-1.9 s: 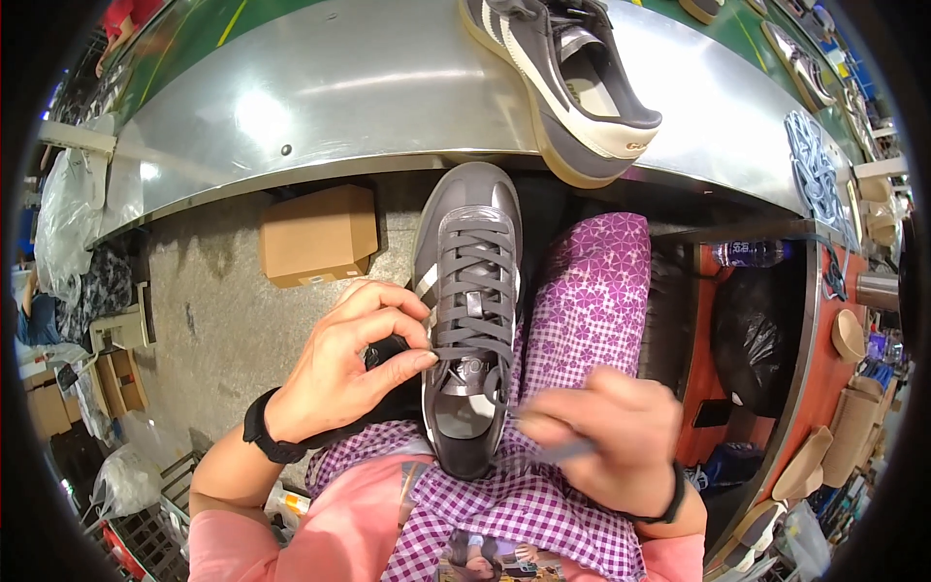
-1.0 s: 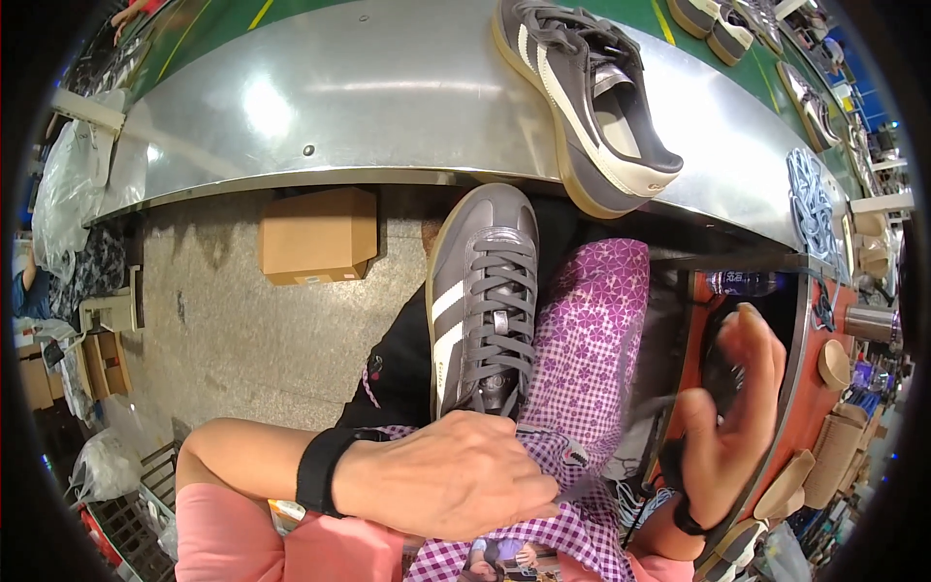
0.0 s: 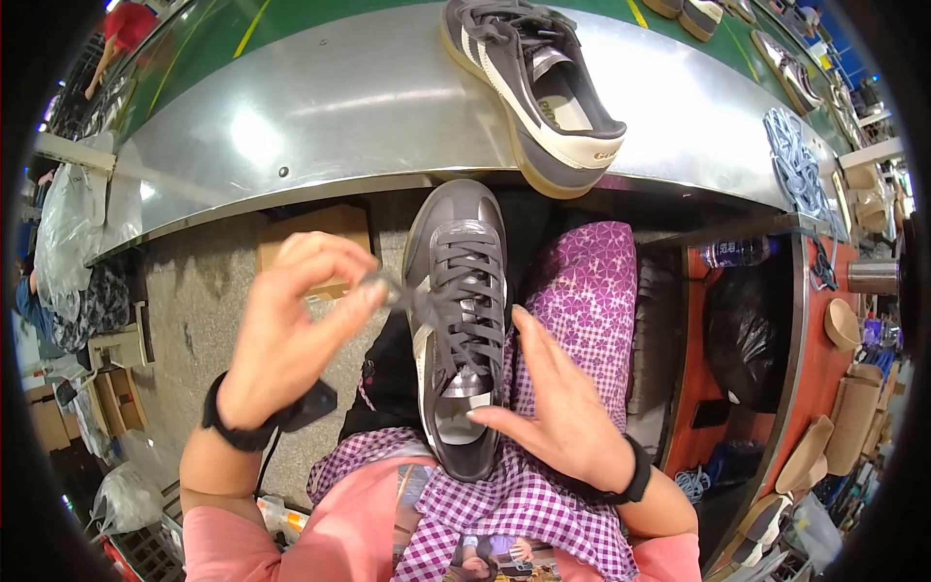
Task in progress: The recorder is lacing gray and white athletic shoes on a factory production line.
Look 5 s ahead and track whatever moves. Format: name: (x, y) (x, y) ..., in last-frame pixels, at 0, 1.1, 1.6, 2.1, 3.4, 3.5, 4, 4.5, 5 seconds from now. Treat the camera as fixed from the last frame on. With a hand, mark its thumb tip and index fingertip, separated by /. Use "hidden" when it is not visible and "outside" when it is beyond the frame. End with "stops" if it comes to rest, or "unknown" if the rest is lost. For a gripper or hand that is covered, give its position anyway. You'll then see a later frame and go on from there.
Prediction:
gray sneaker with white stripes: (460, 323) (316, 95) stops
gray sneaker with white stripes: (535, 87) (497, 131) (467, 321) (462, 316) (463, 314) (461, 313) (461, 305) (458, 301) (458, 311)
left hand: (386, 327)/(370, 296) (427, 246)/(396, 152) (446, 392)/(438, 301) (406, 385)/(410, 348) (431, 338)/(415, 333) (418, 340)/(402, 337) (441, 415)/(419, 396) (395, 399)/(379, 406) (434, 447)/(415, 422)
right hand: (481, 411)/(524, 311) (527, 172)/(550, 98) (494, 404)/(514, 310) (554, 354)/(545, 340) (495, 324)/(509, 328) (510, 320)/(517, 333) (517, 325)/(505, 323) (602, 389)/(588, 410) (521, 438)/(532, 416)

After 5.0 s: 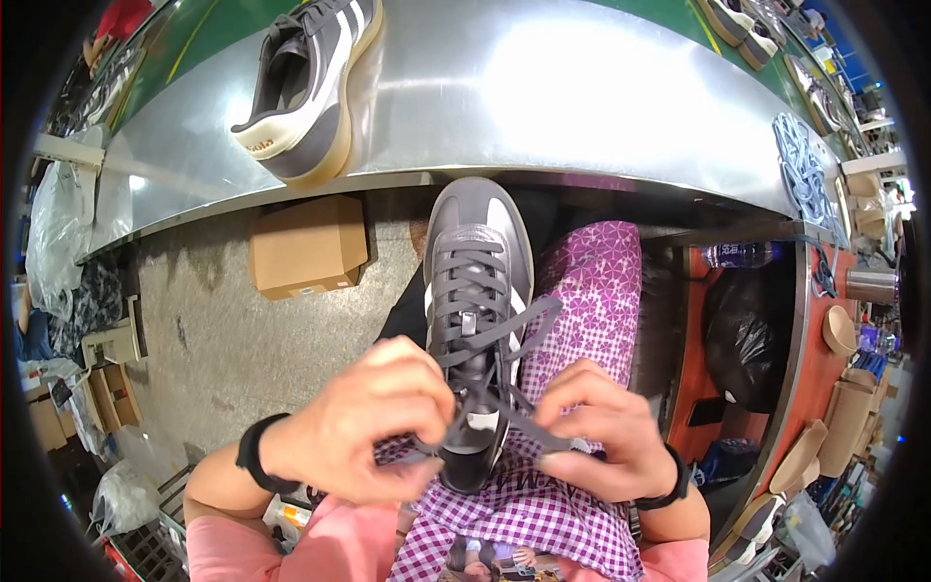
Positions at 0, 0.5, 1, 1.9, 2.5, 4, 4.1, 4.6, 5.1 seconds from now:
gray sneaker with white stripes: (474, 324) (476, 327) (475, 323) (493, 329) (482, 312) (496, 328) (512, 323) (492, 319) (478, 325)
left hand: (445, 461)/(426, 436) (396, 457)/(361, 459) (368, 491)/(358, 477) (168, 529)/(147, 498) (385, 374)/(372, 378) (410, 402)/(397, 395) (407, 395)/(395, 391) (435, 365)/(453, 316) (476, 364)/(515, 339)
right hand: (533, 450)/(545, 427) (566, 458)/(551, 451) (541, 476)/(530, 448) (491, 426)/(498, 372) (460, 408)/(464, 398) (413, 492)/(420, 445) (466, 477)/(458, 443) (474, 453)/(482, 439) (555, 341)/(562, 341)

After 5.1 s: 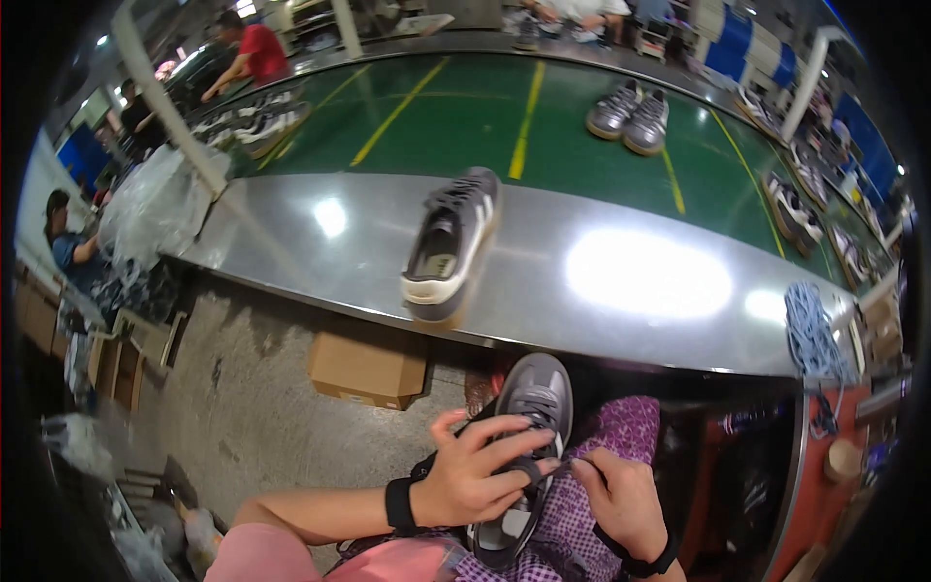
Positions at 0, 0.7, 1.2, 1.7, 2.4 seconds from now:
gray sneaker with white stripes: (452, 244) (452, 244) (451, 239) (463, 287) (447, 268)
gray sneaker with white stripes: (524, 451) (525, 443) (523, 457) (531, 456) (519, 298)
left hand: (516, 477)/(548, 462) (472, 528)/(467, 517) (437, 303)/(451, 251) (438, 377)/(477, 328) (465, 391)/(462, 342)
right hand: (575, 470)/(580, 472) (551, 507)/(562, 474) (535, 520)/(571, 457) (541, 524)/(579, 467) (634, 320)/(641, 297)

